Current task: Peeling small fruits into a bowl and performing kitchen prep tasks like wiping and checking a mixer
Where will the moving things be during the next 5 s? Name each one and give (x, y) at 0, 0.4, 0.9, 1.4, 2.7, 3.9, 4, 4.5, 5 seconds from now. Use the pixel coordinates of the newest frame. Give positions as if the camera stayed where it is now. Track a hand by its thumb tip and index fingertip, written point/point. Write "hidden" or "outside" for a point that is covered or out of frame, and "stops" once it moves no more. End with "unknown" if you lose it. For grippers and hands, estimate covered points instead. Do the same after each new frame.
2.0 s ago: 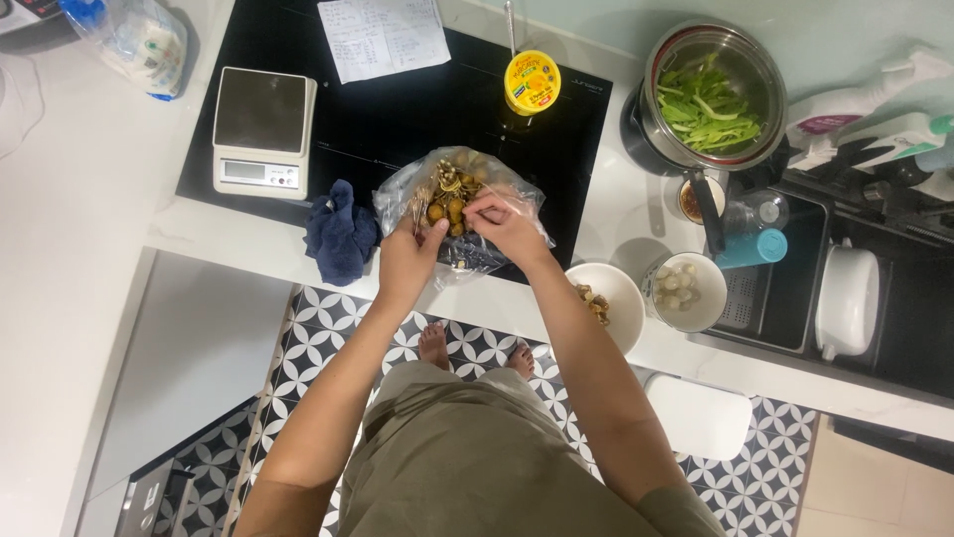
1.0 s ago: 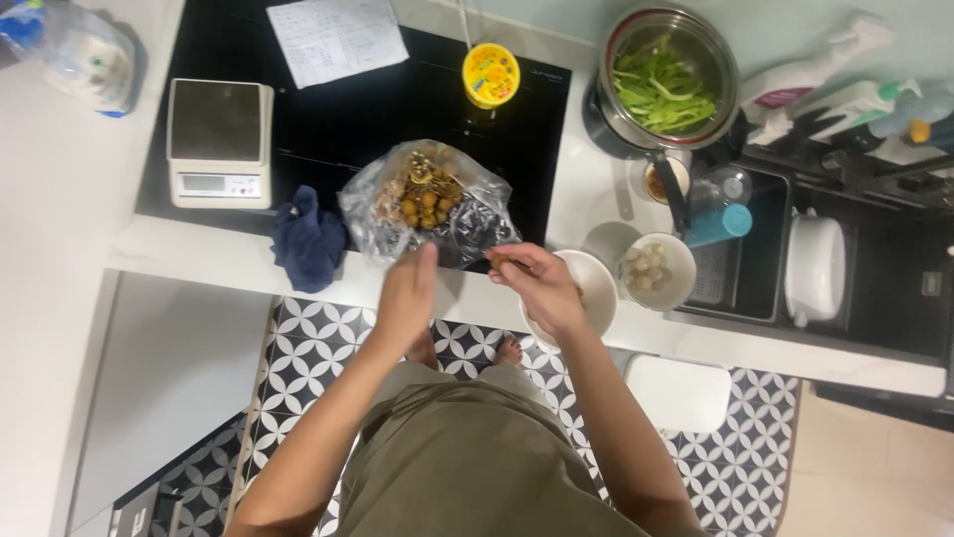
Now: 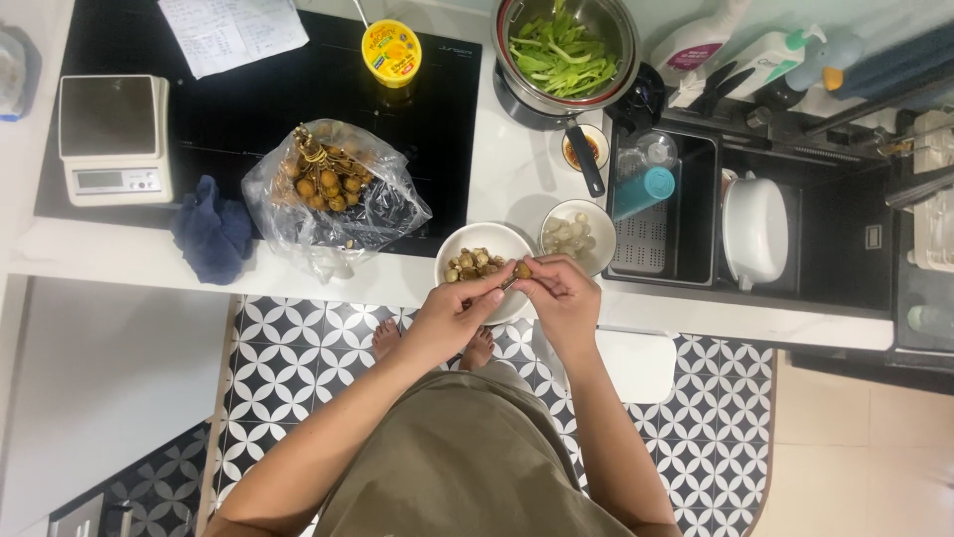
small brown longan fruit: (523, 270) (525, 271) (510, 272) (513, 272) (505, 272) hidden hidden (483, 273) (510, 282)
left hand: (501, 292)/(516, 264) (502, 290)/(518, 264) (494, 278)/(505, 256) (496, 285)/(507, 258) (488, 278)/(502, 258) (488, 268)/(495, 263) (478, 269)/(488, 281) (461, 285)/(465, 262) (495, 293)/(510, 268)
right hand: (514, 282)/(529, 261) (512, 278)/(527, 268) (505, 277)/(518, 266) (505, 282)/(520, 263) (494, 283)/(508, 261) (512, 266)/(525, 252) (509, 273)/(520, 255) (503, 262)/(496, 252) (520, 271)/(511, 263)

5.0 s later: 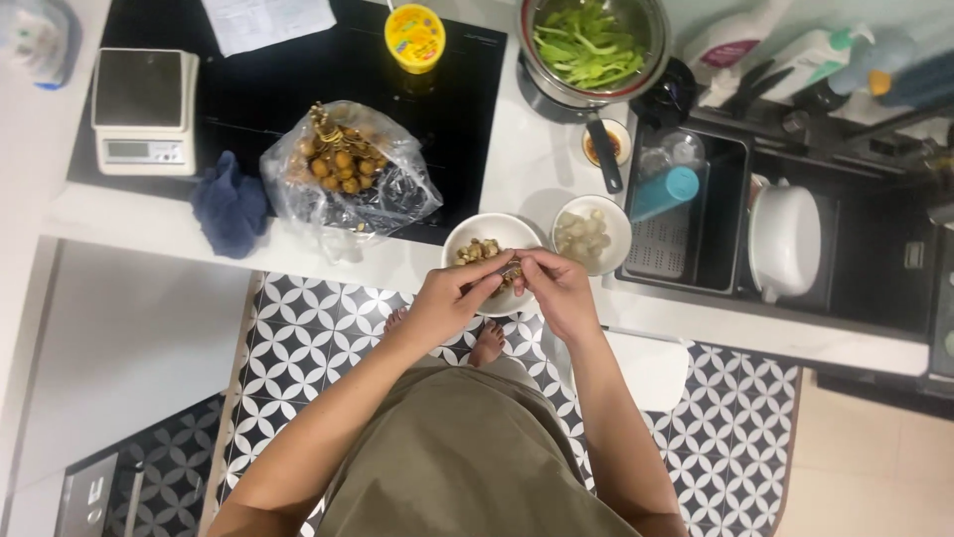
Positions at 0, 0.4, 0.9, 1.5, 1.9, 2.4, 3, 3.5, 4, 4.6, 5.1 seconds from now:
small knife with wooden handle: (496, 273) (497, 275) (468, 261) (494, 274) (478, 256) (491, 271) (465, 266) (464, 257) (364, 252) (270, 293) (276, 277)
small brown longan fruit: (514, 268) (517, 270) (515, 276) (509, 271) (513, 264) (510, 267) (594, 238) hidden hidden hidden hidden
left hand: (497, 276)/(513, 253) (499, 269)/(514, 252) (475, 260)/(487, 247) (493, 277)/(507, 254) (487, 262)/(496, 243) (497, 269)/(510, 249) (471, 271)/(468, 261) (462, 267)/(457, 263) (390, 254)/(398, 249) (295, 296)/(301, 287) (300, 285)/(307, 280)
right hand: (526, 258)/(518, 251) (521, 265)/(522, 244) (511, 298)/(514, 266) (509, 271)/(512, 256) (517, 268)/(518, 252) (515, 268)/(516, 254) (590, 235)/(600, 228) (596, 224)/(595, 225) (429, 241)/(419, 231) (361, 166)/(381, 172) (361, 156)/(382, 165)

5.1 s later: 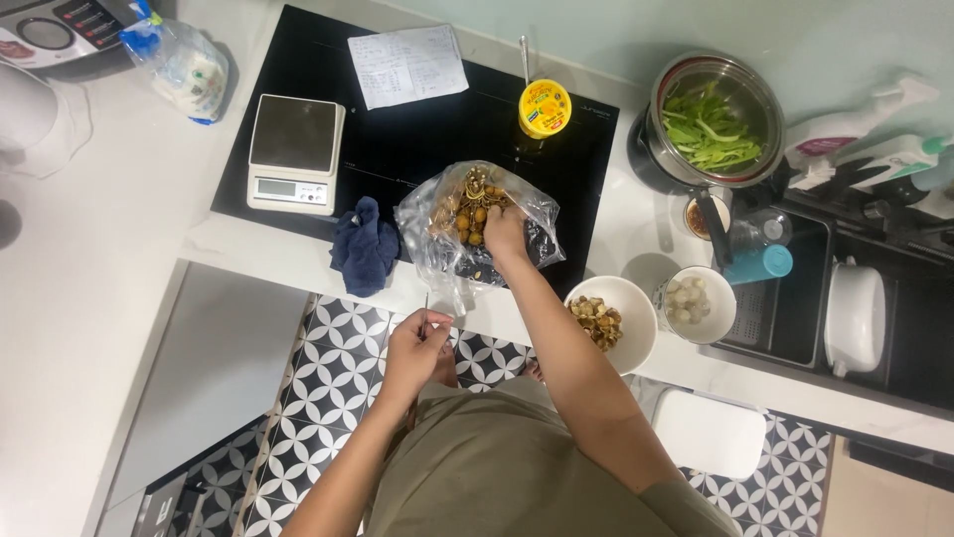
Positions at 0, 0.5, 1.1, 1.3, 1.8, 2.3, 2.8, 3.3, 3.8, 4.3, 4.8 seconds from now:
small knife with wooden handle: (425, 319) (470, 318) (652, 332) (685, 342) (689, 346) (650, 324) (677, 347) (667, 339) (659, 340) (666, 341) (654, 337)
small brown longan fruit: hidden (516, 261) (669, 317) (699, 328) (700, 333) (682, 330) (688, 335) (676, 334) (668, 337) (668, 338) (660, 332)
left hand: (447, 329)/(453, 324) (463, 304)/(484, 338) (650, 343)/(663, 313) (685, 349)/(700, 318) (690, 348)/(702, 326) (653, 329)/(660, 312) (678, 348)/(686, 324) (671, 341)/(683, 321) (658, 349)/(670, 325) (664, 345)/(681, 325) (659, 349)/(666, 326)
right hand: (491, 207)/(502, 215) (517, 257)/(515, 250) (661, 329)/(674, 301) (680, 339)/(694, 316) (683, 341)/(697, 327) (677, 339)/(686, 320) (672, 344)/(684, 324) (669, 339)/(675, 320) (668, 334)/(666, 317) (670, 326)/(655, 320) (663, 338)/(662, 322)

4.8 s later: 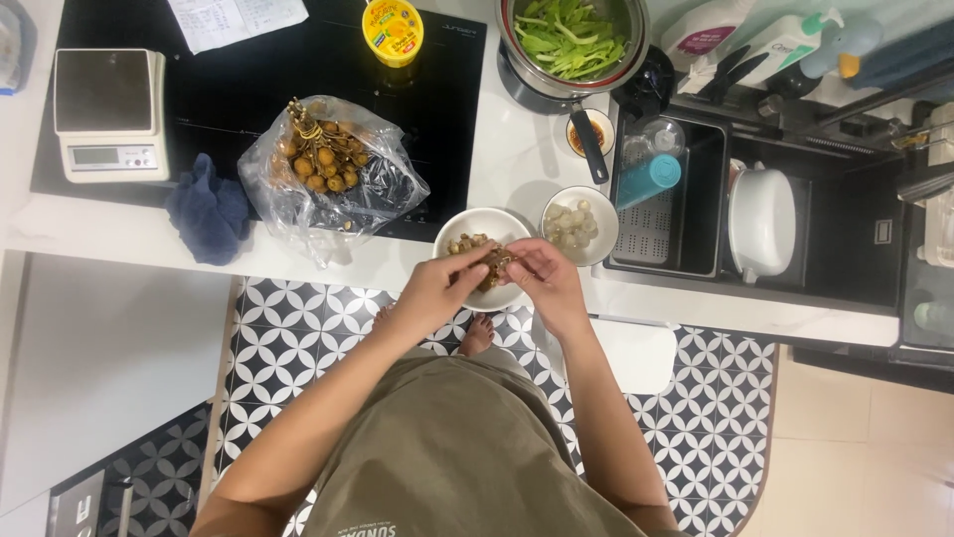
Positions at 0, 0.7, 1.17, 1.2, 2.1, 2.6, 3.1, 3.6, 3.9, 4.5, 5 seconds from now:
left hand: (484, 273)/(495, 248) (475, 252)/(485, 236) (492, 266)/(505, 243) (492, 265)/(505, 243) (489, 261)/(497, 236) (492, 267)/(507, 242) (482, 262)/(488, 246) (477, 267)/(485, 244) (481, 272)/(490, 246) (491, 268)/(503, 243) (492, 267)/(504, 247)

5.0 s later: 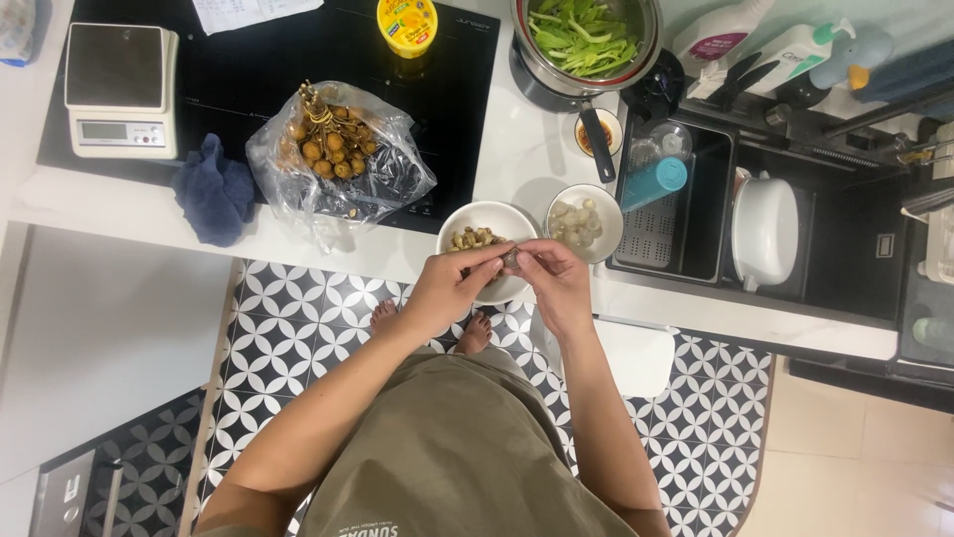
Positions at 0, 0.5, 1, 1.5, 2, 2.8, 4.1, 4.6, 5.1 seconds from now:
small knife with wooden handle: (499, 260) (471, 244) (459, 256) (375, 278) (261, 332) (280, 304) (511, 257) (500, 252) (497, 247)
small brown longan fruit: (513, 258) (533, 247) (585, 218) hidden hidden hidden hidden hidden hidden
left hand: (498, 258)/(511, 239) (475, 243)/(482, 227) (475, 259)/(458, 258) (400, 238)/(400, 255) (267, 279)/(268, 280) (269, 233)/(310, 244) (517, 256)/(533, 236) (504, 249)/(518, 228) (499, 245)/(511, 230)
right hand: (519, 253)/(520, 244) (536, 243)/(538, 229) (585, 215)/(587, 217) (424, 214)/(415, 203) (328, 182)/(342, 159) (373, 199)/(374, 193) (526, 254)/(538, 239) (516, 246)/(530, 233) (512, 249)/(526, 236)

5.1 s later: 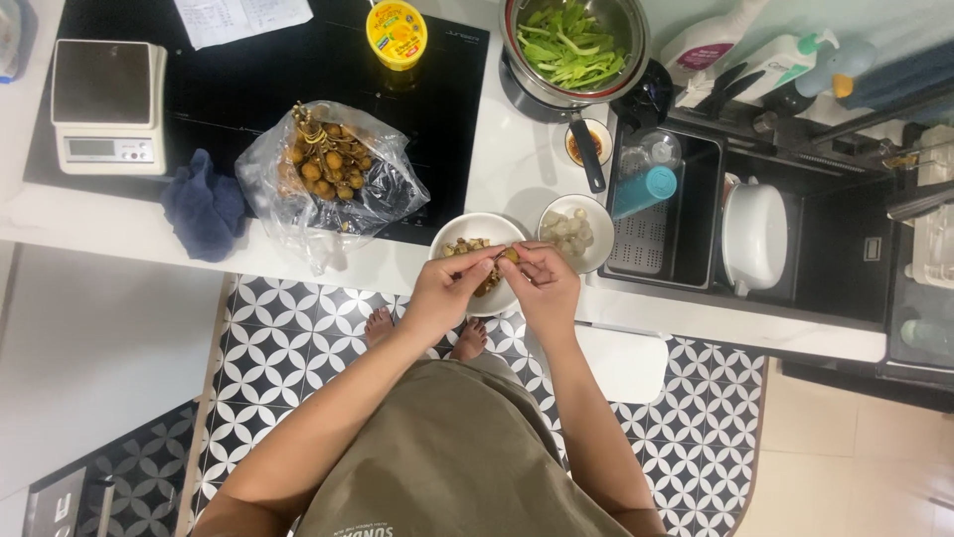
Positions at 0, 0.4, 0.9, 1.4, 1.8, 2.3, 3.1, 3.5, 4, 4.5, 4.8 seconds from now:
left hand: (491, 259)/(503, 244) (492, 270)/(504, 249) (495, 264)/(509, 244) (483, 261)/(496, 253) (481, 261)/(497, 242) (489, 274)/(506, 252) (490, 271)/(501, 245) (495, 268)/(507, 245) (480, 253)/(485, 235) (499, 267)/(509, 245) (482, 251)/(490, 236)

